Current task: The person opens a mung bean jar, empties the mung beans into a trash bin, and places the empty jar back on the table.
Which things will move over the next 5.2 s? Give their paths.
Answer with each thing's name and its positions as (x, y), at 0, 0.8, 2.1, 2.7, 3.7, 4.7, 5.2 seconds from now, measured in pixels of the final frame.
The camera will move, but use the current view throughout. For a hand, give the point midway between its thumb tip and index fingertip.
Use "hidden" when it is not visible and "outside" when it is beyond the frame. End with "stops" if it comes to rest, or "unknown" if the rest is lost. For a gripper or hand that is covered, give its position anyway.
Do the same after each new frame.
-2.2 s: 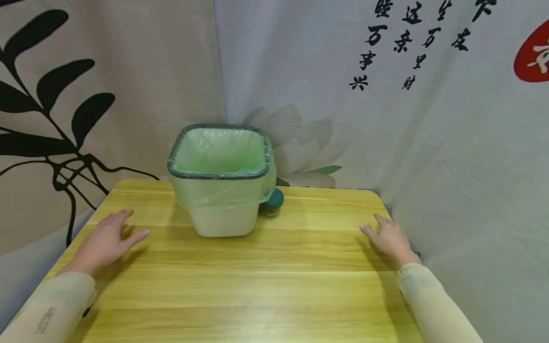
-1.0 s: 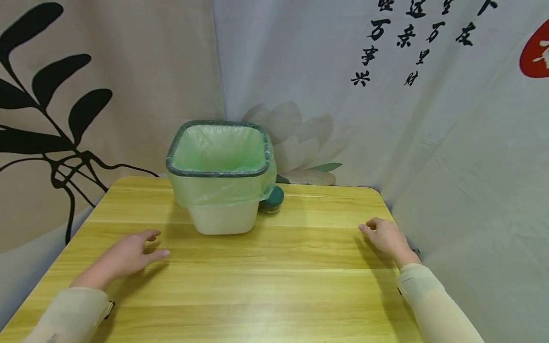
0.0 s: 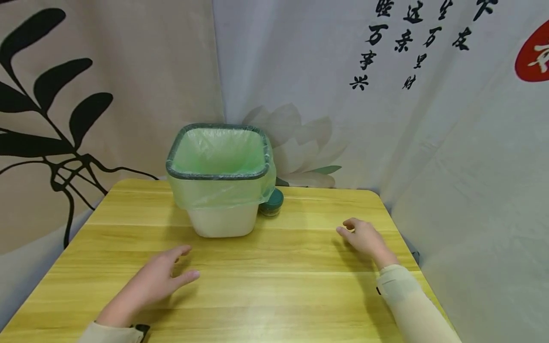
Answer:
left hand: (191, 259) (209, 270) (225, 281) (229, 284) (231, 288) (234, 289) (235, 291)
right hand: (335, 225) (309, 211) (274, 199) (266, 197) (260, 197) stops

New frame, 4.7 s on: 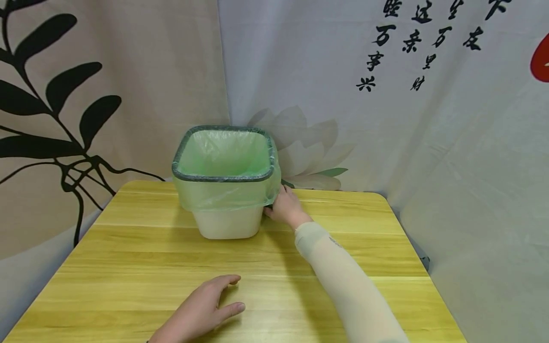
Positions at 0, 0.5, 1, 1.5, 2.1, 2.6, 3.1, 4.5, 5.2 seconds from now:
glass jar of mung beans: hidden hidden hidden (274, 221) (279, 229) (282, 229) (286, 232) (266, 253) (254, 260)
dark green jar lid: (272, 205) (272, 206) (273, 207) (276, 211) (283, 219) (287, 219) (294, 225) (281, 247) (268, 253)
left hand: (239, 291) (239, 293) (241, 294) (242, 296) (243, 294) (242, 295) (243, 294) (248, 268) (256, 261)
right hand: (263, 198) (263, 201) (262, 203) (266, 210) (271, 217) (275, 216) (281, 222) (263, 241) (250, 246)

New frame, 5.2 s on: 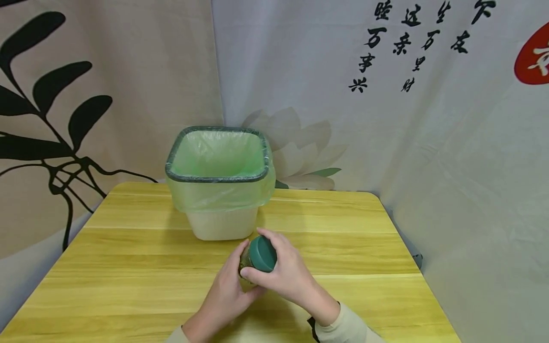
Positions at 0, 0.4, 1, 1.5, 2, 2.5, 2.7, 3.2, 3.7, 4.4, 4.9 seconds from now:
dark green jar lid: (263, 253) (261, 249) (260, 245) (258, 239) (258, 240) (257, 241) (257, 242) (257, 242) (257, 245) (259, 241) (260, 241)
left hand: (252, 262) (253, 254) (255, 249) (258, 242) (258, 243) (257, 243) (257, 243) (258, 244) (259, 247) (258, 241) (259, 243)
right hand: (245, 247) (244, 242) (246, 234) (244, 226) (245, 232) (244, 234) (244, 235) (243, 236) (242, 237) (244, 229) (246, 234)

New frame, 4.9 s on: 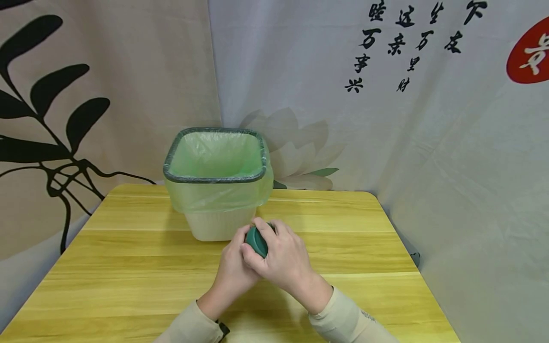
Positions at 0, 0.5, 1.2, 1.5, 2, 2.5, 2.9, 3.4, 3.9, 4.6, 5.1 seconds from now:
dark green jar lid: (258, 241) (259, 242) (260, 244) (260, 247) (261, 251) (259, 252) (262, 246) (262, 247) stops
left hand: (257, 242) (259, 244) (260, 247) (262, 250) (264, 256) (260, 253) (257, 251) (260, 251) (261, 254) stops
right hand: (244, 234) (246, 235) (245, 238) (244, 242) (243, 246) (240, 244) (253, 234) (248, 238) (248, 241) (244, 248) (248, 242)

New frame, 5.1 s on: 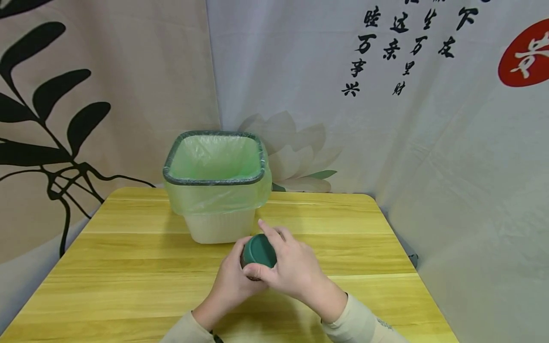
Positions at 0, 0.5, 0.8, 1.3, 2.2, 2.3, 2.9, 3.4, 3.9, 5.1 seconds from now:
dark green jar lid: (260, 252) (261, 256) (262, 257) (262, 256) (263, 260) (263, 259) (264, 256) (266, 255) (266, 254) (286, 240)
left hand: (259, 259) (261, 260) (263, 261) (262, 261) (262, 265) (262, 265) (262, 265) (260, 265) (259, 264) (245, 263)
right hand: (246, 243) (247, 249) (246, 250) (246, 249) (247, 253) (247, 253) (248, 248) (250, 247) (250, 245) (272, 233)

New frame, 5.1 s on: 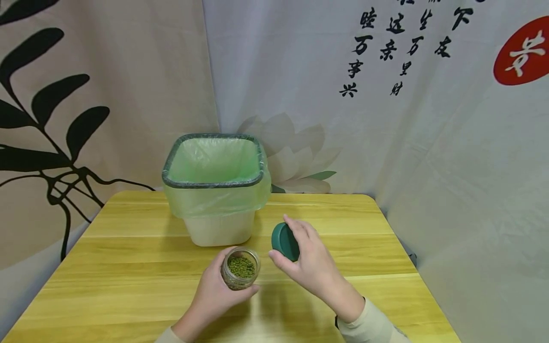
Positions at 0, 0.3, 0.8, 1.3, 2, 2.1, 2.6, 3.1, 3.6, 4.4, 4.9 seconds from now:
glass jar of mung beans: (240, 270) (235, 269) (221, 270) (215, 271) (213, 273) stops
dark green jar lid: (286, 242) (295, 241) (316, 234) (324, 235) (323, 242) (322, 243) (321, 245) stops
left hand: (245, 265) (241, 266) (227, 266) (220, 266) stops
right hand: (272, 234) (281, 232) (304, 228) (313, 227) (314, 236) stops

